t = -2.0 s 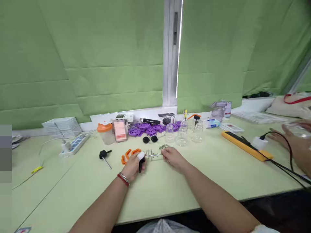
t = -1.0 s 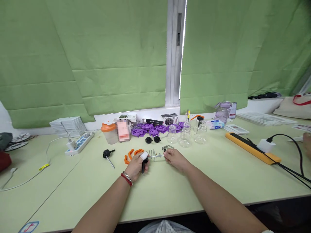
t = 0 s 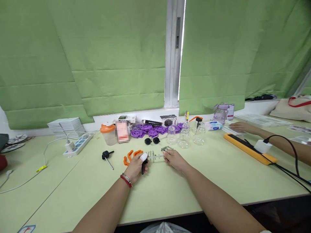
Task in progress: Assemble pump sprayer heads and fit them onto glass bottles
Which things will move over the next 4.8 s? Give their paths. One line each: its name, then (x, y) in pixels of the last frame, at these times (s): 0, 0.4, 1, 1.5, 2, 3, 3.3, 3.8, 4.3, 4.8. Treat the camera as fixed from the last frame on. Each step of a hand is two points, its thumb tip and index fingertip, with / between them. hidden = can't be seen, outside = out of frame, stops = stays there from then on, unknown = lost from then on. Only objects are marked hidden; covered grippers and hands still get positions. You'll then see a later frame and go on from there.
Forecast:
black pump head with metal stem: (145, 164) (145, 158) (157, 138) (157, 140) stops
black pump head with metal stem: (106, 155) (106, 155) (107, 154) (108, 154) (109, 147) (132, 154) (139, 156) (142, 166) stops
left hand: (147, 153)/(148, 156) (142, 150)/(145, 150) (119, 147)/(115, 143) (112, 156)/(108, 150) (115, 144)/(111, 146) (139, 149)/(136, 152) (145, 160)/(144, 149) (150, 161)/(147, 165) stops
right hand: (164, 150)/(165, 158) (147, 166)/(150, 166) (160, 137)/(161, 139) (162, 140)/(163, 141) (156, 154)/(155, 152) (152, 164)/(148, 167) (158, 157)/(158, 159) (163, 154)/(166, 155) (164, 160)/(165, 158) (162, 157)/(164, 160)

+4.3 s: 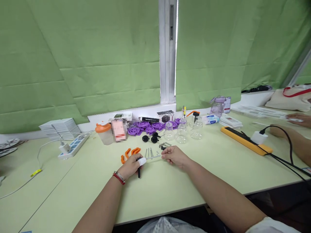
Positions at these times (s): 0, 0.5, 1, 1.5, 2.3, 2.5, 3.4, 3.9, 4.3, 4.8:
right hand: (162, 157)/(162, 155) (159, 155)/(162, 157) (160, 156)/(162, 157) (160, 156)/(162, 157) (160, 153)/(162, 159) (160, 153)/(162, 159) (160, 151)/(162, 157) (159, 152)/(163, 158) (160, 151)/(162, 157) (159, 154)/(162, 157)

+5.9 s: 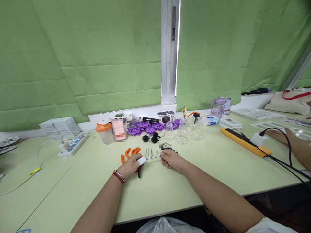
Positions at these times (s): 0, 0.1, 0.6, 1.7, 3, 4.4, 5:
black pump head with metal stem: (140, 166) (140, 166) (140, 166) (140, 166) (139, 166) (127, 141) (136, 138)
left hand: (147, 158)/(143, 164) (147, 158)/(143, 164) (147, 159)/(143, 164) (146, 158)/(144, 164) (147, 159)/(144, 165) (132, 139)/(131, 141) (137, 139)/(135, 139)

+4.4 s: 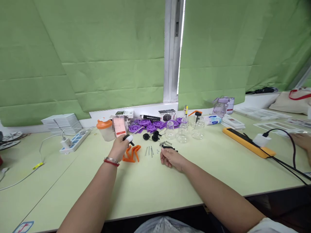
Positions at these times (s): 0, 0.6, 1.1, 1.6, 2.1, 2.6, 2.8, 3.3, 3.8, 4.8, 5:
black pump head with metal stem: (128, 139) (136, 136) stops
black sprayer nozzle piece: hidden hidden hidden hidden (171, 155) (166, 158) (160, 157) (156, 159) (155, 156) stops
left hand: (133, 137)/(132, 139) (137, 137)/(135, 137) (137, 138)/(136, 136) (136, 137)/(133, 132) (147, 151)/(147, 145) (151, 155)/(153, 151) (155, 159)/(157, 152) (158, 157)/(162, 154) (157, 161)/(159, 155) (158, 160)/(157, 157) (158, 160)/(157, 157)
right hand: (161, 148)/(161, 158) (159, 150)/(161, 160) (159, 151)/(161, 160) (159, 151)/(161, 160) (171, 152)/(170, 150) (168, 160)/(165, 159) (162, 159)/(160, 158) (158, 156)/(156, 158) (160, 154)/(159, 154) (166, 144)/(164, 144) (165, 144)/(164, 145)

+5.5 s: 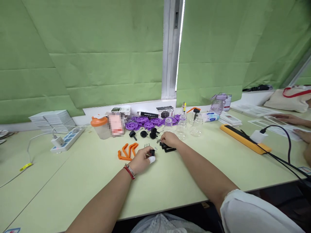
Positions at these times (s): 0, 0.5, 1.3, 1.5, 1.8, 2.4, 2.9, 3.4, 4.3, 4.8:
right hand: (162, 141)/(161, 142) (162, 142)/(161, 142) (153, 148)/(151, 150) (153, 149)/(151, 151) (154, 150)/(151, 151) (165, 135)/(162, 135) (169, 140)/(168, 141) (166, 139)/(162, 137) (152, 150)/(149, 143) (152, 153)/(149, 151)

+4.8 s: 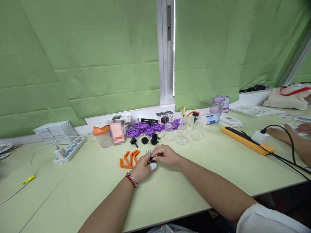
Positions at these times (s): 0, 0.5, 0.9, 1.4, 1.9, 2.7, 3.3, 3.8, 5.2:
black sprayer nozzle piece: (152, 160) (152, 159) (153, 174) (150, 175) stops
black sprayer nozzle piece: (172, 155) (172, 155) (172, 155) (172, 155) (166, 155) (159, 156) (155, 160) stops
left hand: (157, 164)/(157, 161) (155, 165)/(155, 159) (142, 152)/(141, 149) (144, 153)/(144, 150) (145, 153)/(144, 151) (152, 158)/(152, 149) (157, 161)/(158, 159) (158, 162)/(157, 162) (159, 165)/(156, 164)
right hand: (154, 159)/(151, 158) (152, 160)/(152, 157) (150, 167)/(151, 166) (149, 162)/(150, 162) (169, 158)/(168, 156) (160, 160)/(160, 158) (158, 155)/(158, 155) (166, 147)/(165, 148) (164, 149)/(162, 149)

